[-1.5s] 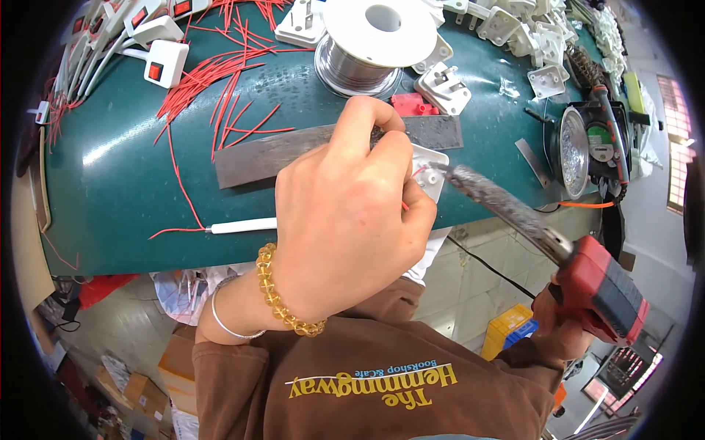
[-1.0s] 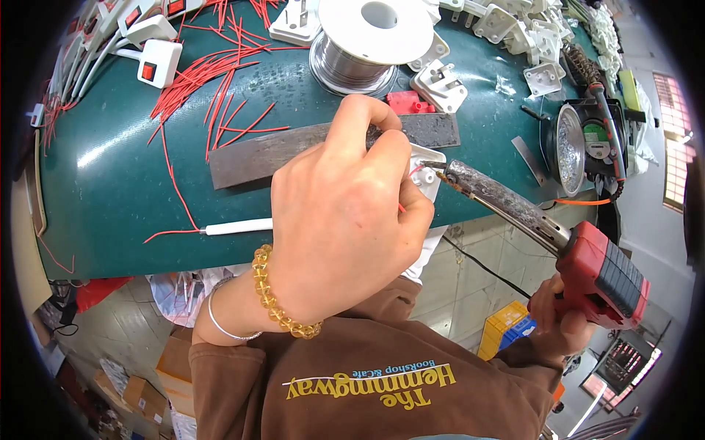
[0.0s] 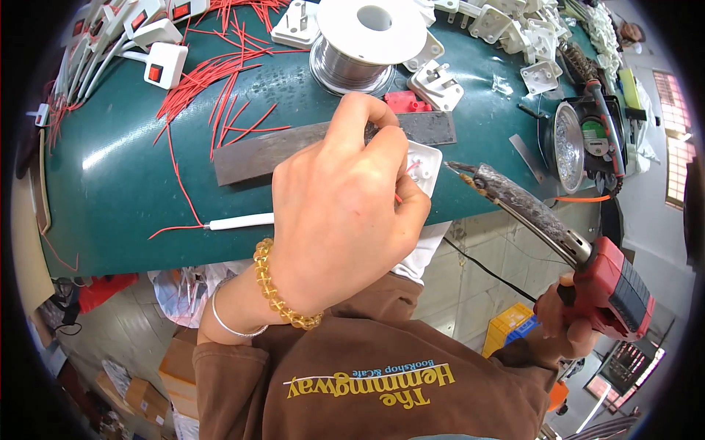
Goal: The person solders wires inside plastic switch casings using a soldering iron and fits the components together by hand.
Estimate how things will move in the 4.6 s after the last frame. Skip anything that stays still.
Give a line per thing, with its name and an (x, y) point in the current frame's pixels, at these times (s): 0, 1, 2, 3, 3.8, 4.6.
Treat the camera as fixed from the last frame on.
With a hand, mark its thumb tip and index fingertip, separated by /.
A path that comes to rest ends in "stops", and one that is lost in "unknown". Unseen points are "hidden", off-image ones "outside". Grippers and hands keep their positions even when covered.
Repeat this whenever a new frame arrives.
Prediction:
red soldering gun: (604, 280) (552, 221) (566, 310) (559, 322) (591, 305) (432, 16)
white plug base with prongs: (420, 168) (402, 168) (407, 168) (417, 170) (410, 172) (411, 171)
white switch casing with cable and red wires: (253, 220) (376, 218) (247, 223) (256, 219) (250, 217) (253, 221)
white plug base with prongs: (427, 51) (427, 51) (427, 51) (427, 51) (427, 51) (475, 100)
left hand: (390, 178)/(381, 177) (358, 223)/(367, 208) (383, 182)/(383, 172) (389, 186)/(391, 176) (378, 187)/(387, 177) (390, 188)/(385, 182)
right hand: (574, 343)/(562, 276) (504, 256)/(491, 184) (546, 360)/(524, 308) (521, 351)/(516, 334) (546, 364)/(549, 288) (441, 63)/(471, 6)

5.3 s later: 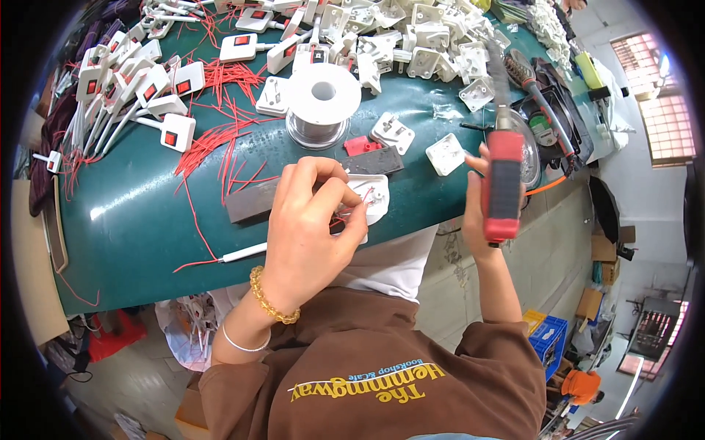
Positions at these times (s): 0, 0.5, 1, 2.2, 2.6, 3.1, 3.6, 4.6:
red soldering gun: (503, 176) (504, 175) (368, 259) (518, 237) (514, 254) (513, 254) (514, 249) (550, 207)
white switch casing with cable and red wires: (251, 251) (349, 231) hidden hidden hidden hidden hidden hidden
white plug base with prongs: (445, 154) (443, 163) (376, 194) (363, 195) (363, 195) (363, 195) (363, 195) (370, 193)
white switch casing with cable and red wires: hidden hidden hidden (297, 227) (310, 223) (314, 227) (314, 228) (261, 231)
left hand: (356, 211)/(346, 206) (344, 231)/(360, 191) (196, 323)/(184, 314) (254, 262)/(256, 236) (316, 246)/(324, 232) (320, 251)/(329, 238) (313, 255)/(322, 245) (358, 204)/(353, 199)
right hand: (466, 172)/(487, 153) (440, 185)/(452, 167) (385, 223)/(381, 213) (454, 223)/(487, 194) (452, 243)/(485, 212) (452, 251)/(482, 217) (457, 251)/(484, 214) (559, 255)/(524, 224)

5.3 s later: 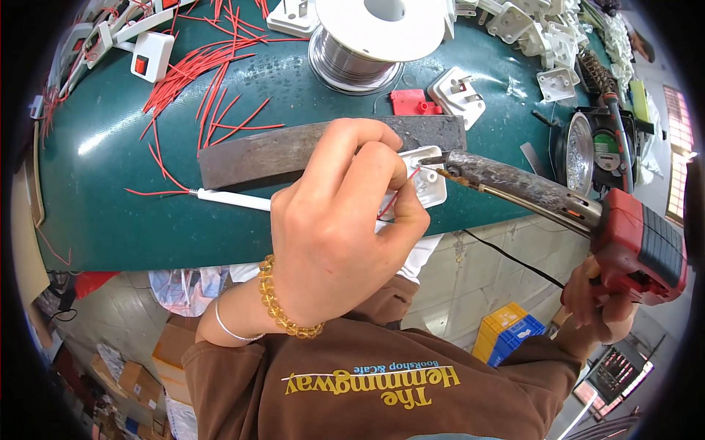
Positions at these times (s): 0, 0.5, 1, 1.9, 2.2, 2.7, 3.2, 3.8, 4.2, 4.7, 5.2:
red soldering gun: (630, 242) (626, 255) (625, 253) (618, 239) (619, 242) (638, 248) (611, 246) (577, 235) (572, 256) (577, 296) (575, 313)
white plug base with prongs: (421, 177) (423, 177) (424, 177) (421, 176) (420, 176) (420, 177) (414, 177) (399, 176) (415, 175) (421, 176) (431, 175)
white switch casing with cable and red wires: (253, 202) (256, 201) (256, 201) (254, 201) (252, 202) (254, 201) (367, 218) (369, 227) (382, 241) (236, 207) (239, 201)
left hand: (386, 188)/(390, 183) (392, 185)/(392, 182) (394, 185)/(394, 181) (388, 183)/(389, 181) (388, 183)/(389, 181) (388, 183)/(387, 180) (387, 183)/(385, 182) (329, 209)/(338, 184) (385, 199)/(388, 194) (399, 177)/(402, 172) (397, 182)/(402, 174)
right hand: (630, 312)/(597, 263) (601, 308)/(587, 259) (614, 290)/(600, 236) (603, 312)/(586, 242) (604, 312)/(591, 240) (614, 312)/(596, 240) (584, 300)/(553, 216) (551, 271)/(521, 200) (523, 272)/(516, 201) (549, 319)/(524, 277) (552, 365)/(533, 297)

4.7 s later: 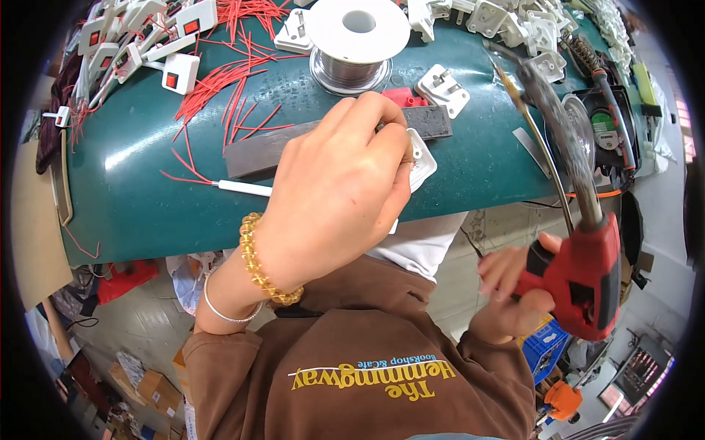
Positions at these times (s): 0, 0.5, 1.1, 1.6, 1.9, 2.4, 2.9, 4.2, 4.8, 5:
red soldering gun: (584, 269) (586, 292) (601, 305) (592, 301) (585, 308) (606, 317) (613, 279) (595, 228) (575, 163) (558, 134)
white plug base with prongs: (416, 159) (426, 159) (428, 158) (427, 157) (431, 159) (427, 161) (416, 162) (486, 161) (395, 167) (395, 167)
white switch casing with cable and red wires: (256, 189) (260, 188) (268, 191) (266, 194) (268, 194) (261, 192) (250, 189) (315, 185) (362, 217) (362, 217)
white plug base with prongs: (443, 91) (443, 91) (443, 91) (443, 91) (443, 91) (443, 91) (443, 91) hidden (516, 119) (515, 114)
left hand: (397, 163)/(397, 156) (396, 167)/(398, 157) (400, 166)/(400, 158) (399, 164)/(398, 159) (400, 165)/(401, 157) (398, 166)/(397, 158) (390, 165)/(391, 157) (475, 202)/(493, 111) (323, 149)/(284, 85) (172, 210)/(156, 197)
right hand: (558, 296)/(528, 254) (566, 348)/(544, 280) (560, 364)/(559, 296) (536, 346)/(548, 316) (519, 340)/(545, 330) (554, 371)/(552, 315) (570, 308)/(574, 243) (513, 187)/(573, 157) (525, 151)/(554, 126) (523, 139)/(532, 112)

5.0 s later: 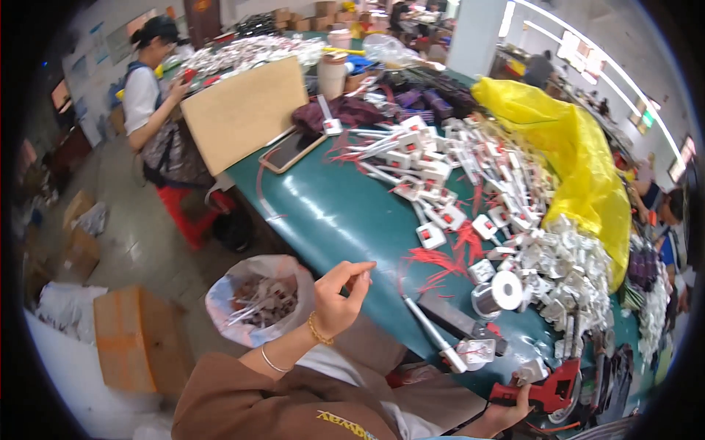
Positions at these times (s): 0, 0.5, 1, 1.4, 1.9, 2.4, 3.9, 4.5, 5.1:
white plug base with prongs: (476, 351) (476, 351) (476, 351) (476, 351) (476, 351) (476, 351) (476, 351) (474, 350) (296, 318)
white switch casing with cable and red wires: (453, 359) (453, 359) (453, 359) (453, 359) (453, 359) (453, 359) (453, 359) (455, 358) (285, 317)
white plug base with prongs: (532, 371) (518, 367) (515, 371) (522, 366) (518, 363) (514, 371) (519, 367) (514, 373) (498, 353)
left hand: (372, 278)/(377, 265) (376, 295)/(383, 290) (373, 294)/(380, 288) (381, 297)/(389, 292) (381, 294)/(387, 289) (329, 244)/(306, 212) (421, 322)/(433, 304) (462, 371)/(478, 337) (290, 324)/(291, 311)
right hand: (528, 384)/(542, 373) (513, 383)/(538, 372) (512, 387)/(541, 373) (518, 382)/(544, 367) (515, 381)/(540, 367) (511, 385)/(540, 370) (515, 383)/(542, 367) (514, 387)/(540, 372) (495, 369)/(528, 360)

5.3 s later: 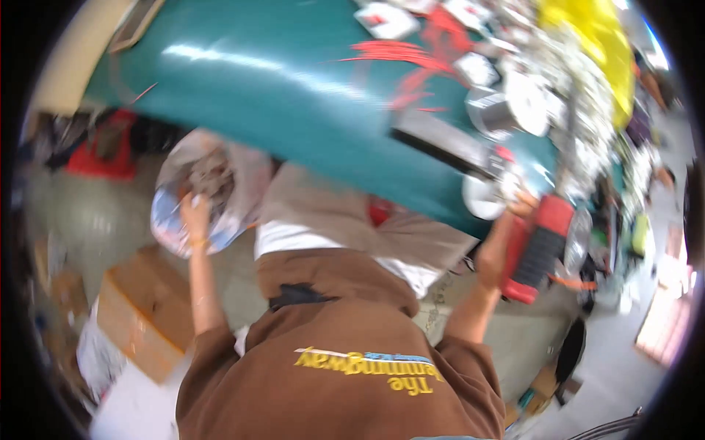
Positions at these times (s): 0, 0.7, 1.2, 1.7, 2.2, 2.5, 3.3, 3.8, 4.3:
red soldering gun: (538, 244) (481, 256) (539, 247) (581, 295) (575, 255) (569, 272) (559, 282) (562, 280) (571, 284)
white plug base with prongs: (509, 185) (507, 209) (518, 195) (508, 182) (505, 201) stops
white switch casing with cable and red wires: hidden hidden hidden hidden hidden hidden (533, 163) (555, 186) (555, 186)
left hand: (204, 193)/(194, 192) (218, 179)/(215, 169) (484, 224)/(515, 196) (486, 195)/(496, 187) (469, 208)/(492, 199) (543, 37)/(531, 25) (567, 153)/(564, 123) outside outside
right hand: (508, 213)/(518, 204) (497, 244)/(513, 225) (516, 225)/(524, 217) (556, 263)/(579, 255) (559, 262)/(560, 231) (551, 265)/(559, 242) (551, 257)/(563, 246) (554, 262)/(567, 250) (560, 269)/(570, 257)

